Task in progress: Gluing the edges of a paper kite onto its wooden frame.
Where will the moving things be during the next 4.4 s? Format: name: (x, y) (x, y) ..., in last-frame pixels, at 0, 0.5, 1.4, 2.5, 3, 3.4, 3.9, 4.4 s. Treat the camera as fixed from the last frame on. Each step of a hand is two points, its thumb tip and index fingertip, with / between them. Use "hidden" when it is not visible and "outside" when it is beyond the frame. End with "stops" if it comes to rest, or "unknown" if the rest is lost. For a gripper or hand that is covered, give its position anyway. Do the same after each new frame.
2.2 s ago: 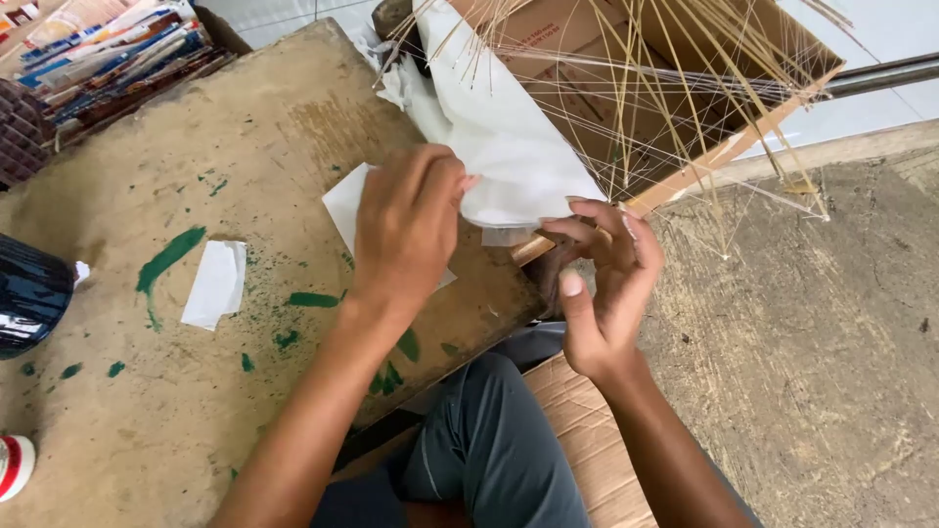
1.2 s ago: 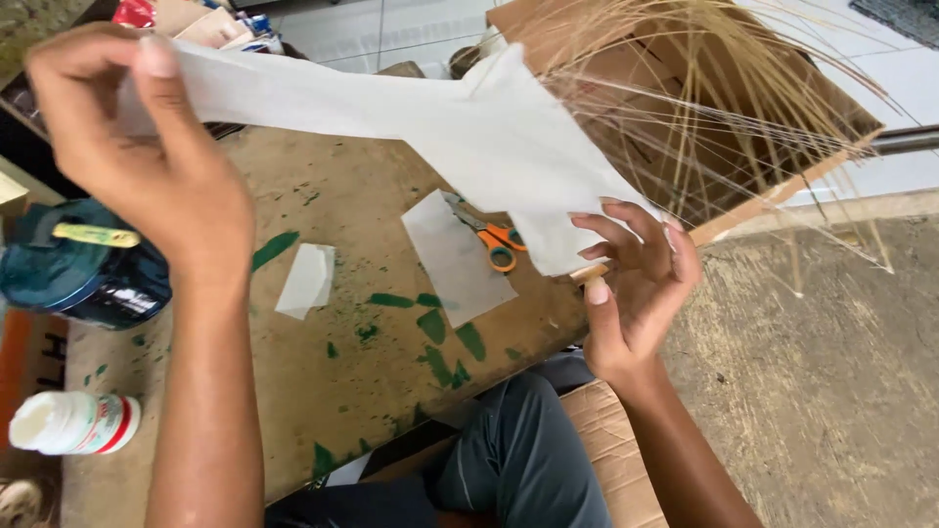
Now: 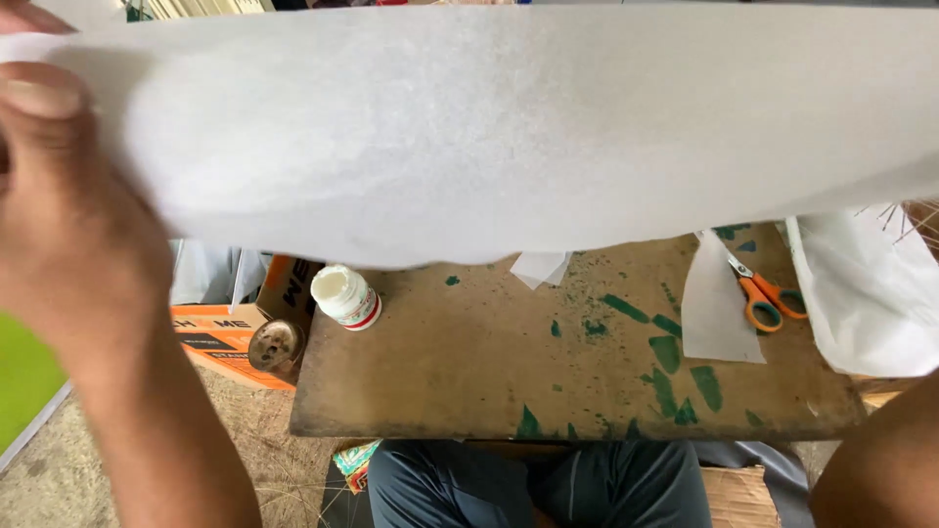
large white kite paper sheet: (484, 132) (578, 143) (600, 244) (598, 251) (603, 247) (603, 256) stops
left hand: (46, 69)/(70, 48) outside (484, 87)/(490, 48) (541, 215)/(531, 167) (566, 246)/(553, 200) (566, 251)/(555, 196) (527, 270)/(519, 221) (474, 297)/(477, 262)

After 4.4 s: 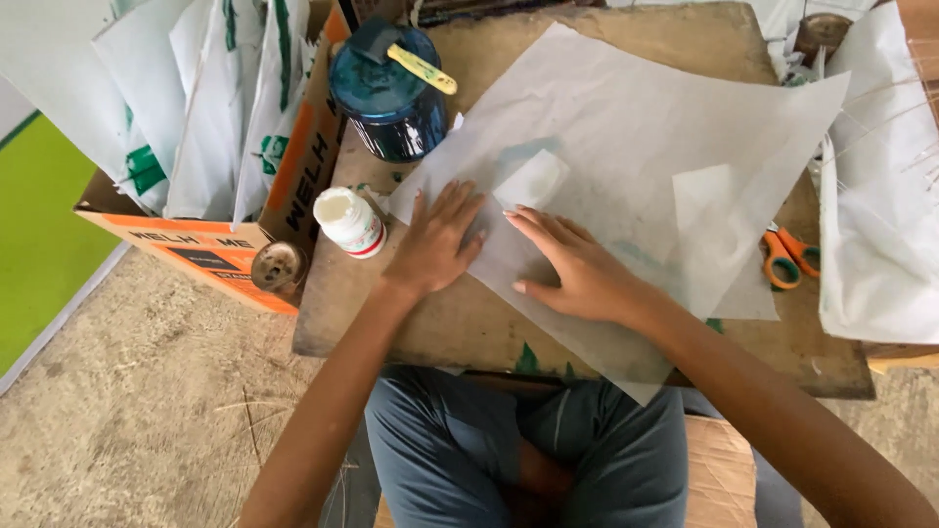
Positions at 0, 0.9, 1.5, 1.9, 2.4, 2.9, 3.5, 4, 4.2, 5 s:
large white kite paper sheet: (616, 198) (616, 198) (627, 204) (640, 205) (643, 201) (666, 214) (675, 226) (669, 226) (672, 230) (661, 235)
small folded white paper scrap: (533, 180) (533, 180) (533, 180) (533, 180) (533, 180) (533, 180) (533, 180) (532, 182) (531, 184) (405, 225)
left hand: (480, 233)/(486, 197) (456, 190)/(429, 163) (451, 189)/(428, 179) (455, 198)/(430, 188) (455, 202)/(425, 181) (511, 175)/(506, 133) (643, 277)/(658, 226) (521, 197)/(507, 178) (520, 202)/(499, 185) (473, 213)/(490, 191)
right hand: (523, 288)/(508, 218) (526, 282)/(518, 212) (530, 284)/(523, 213) (539, 274)/(535, 205) (545, 269)/(539, 201) (611, 188)/(654, 126) (658, 175)/(741, 102) (697, 190)/(738, 113) (698, 192)/(738, 114) (672, 189)/(717, 106)

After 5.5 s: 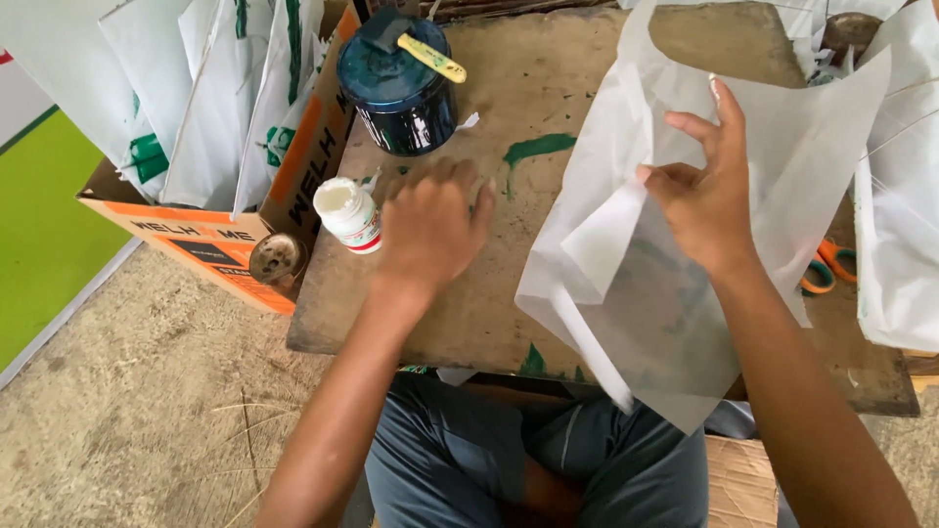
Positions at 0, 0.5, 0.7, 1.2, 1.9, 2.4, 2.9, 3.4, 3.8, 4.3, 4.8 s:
large white kite paper sheet: (690, 235) (680, 219) (658, 216) (658, 216) (658, 216) (696, 226) (657, 218) (603, 203) (597, 204) (630, 218) (622, 227)
long white paper offcut: (744, 242) (744, 242) (744, 242) (744, 242) (744, 242) (744, 242) (744, 242) (749, 250) (833, 186) outside outside
left hand: (493, 194)/(468, 194) (507, 143)/(504, 120) (504, 145)/(483, 110) (433, 162)/(443, 92) (579, 231)/(566, 180) (806, 312)/(751, 276) (736, 249)/(722, 252) (678, 206)/(663, 219) (680, 212)/(667, 223) (738, 270)/(740, 261) (700, 241)/(713, 205)
right hand: (641, 173)/(714, 87) (617, 176)/(631, 111) (614, 155)/(620, 90) (556, 181)/(592, 110) (708, 213)/(739, 134) (860, 213)/(887, 148) (856, 230)/(897, 158) (750, 226)/(824, 135) (919, 179)/outside (832, 179)/(849, 113) (803, 156)/(808, 101)

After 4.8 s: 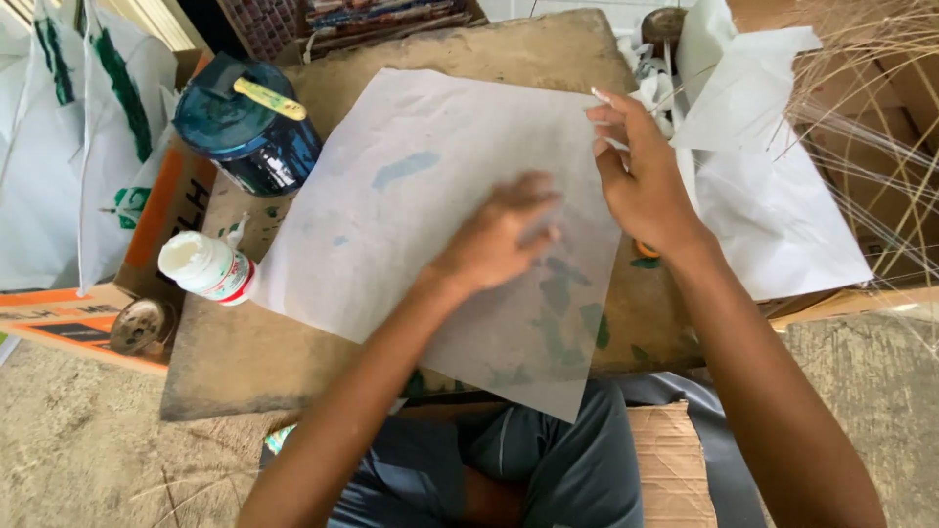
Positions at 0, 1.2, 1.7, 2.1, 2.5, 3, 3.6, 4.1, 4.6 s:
left hand: (551, 231)/(557, 196) (438, 212)/(405, 167) (437, 215)/(406, 170) (436, 212)/(405, 169) (434, 210)/(403, 167) (498, 158)/(484, 122) (911, 118)/(900, 121) outside/(913, 136) outside
right hand: (604, 143)/(596, 94) (471, 207)/(468, 154) (478, 209)/(476, 160) (478, 209)/(476, 157) (479, 210)/(477, 158) (555, 160)/(565, 89) outside outside outside

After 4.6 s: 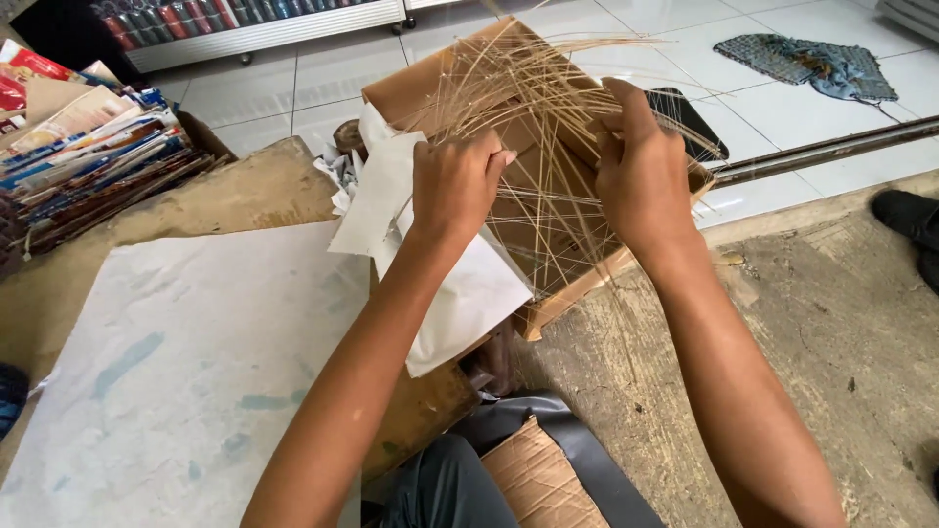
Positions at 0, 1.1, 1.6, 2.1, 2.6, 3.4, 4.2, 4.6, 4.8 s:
bamboo and string kite frame: (555, 183) (153, 344) (169, 372) (149, 382) (172, 379) (175, 378) (179, 377) (169, 381) (155, 375)
left hand: (508, 153)/(491, 163) (71, 367)/(71, 384) (88, 390)/(90, 398) (92, 402)/(98, 400) (98, 393)/(106, 408) (108, 395)/(113, 402) (90, 392)/(100, 411) (81, 391)/(103, 383) (63, 387)/(81, 365)
right hand: (615, 143)/(606, 85) (167, 361)/(119, 328) (179, 380)/(148, 352) (150, 410)/(107, 359) (156, 430)/(144, 371) (151, 427)/(140, 370) (151, 434)/(149, 368) (150, 434)/(147, 367) (127, 432)/(123, 360)

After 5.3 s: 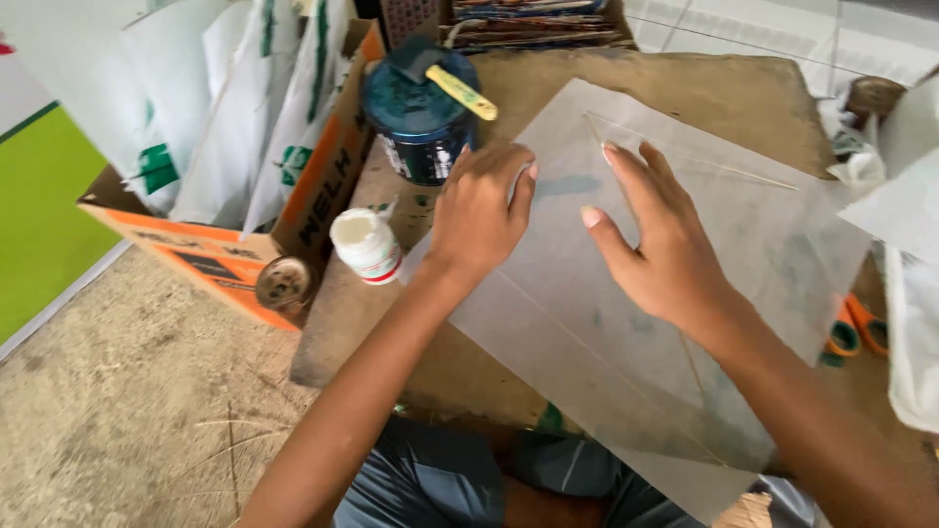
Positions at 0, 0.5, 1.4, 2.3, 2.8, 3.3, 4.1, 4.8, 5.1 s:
white glue jar with red label: (367, 246) (367, 247) (426, 262) (414, 262) (403, 255) (404, 252) (417, 271) stops
left hand: (534, 172)/(530, 156) (305, 198)/(317, 180) (388, 226)/(412, 224) (379, 233)/(403, 222) (356, 223)/(385, 215) (356, 223)/(381, 214) (381, 247)/(408, 231) (365, 232)/(392, 231) (377, 239)/(396, 239)
right hand: (588, 212)/(606, 147) (368, 264)/(351, 215) (444, 303)/(429, 291) (453, 306)/(409, 264) (459, 297)/(404, 239) (444, 284)/(397, 229) (445, 293)/(411, 263) (444, 303)/(417, 281) (443, 318)/(412, 289)

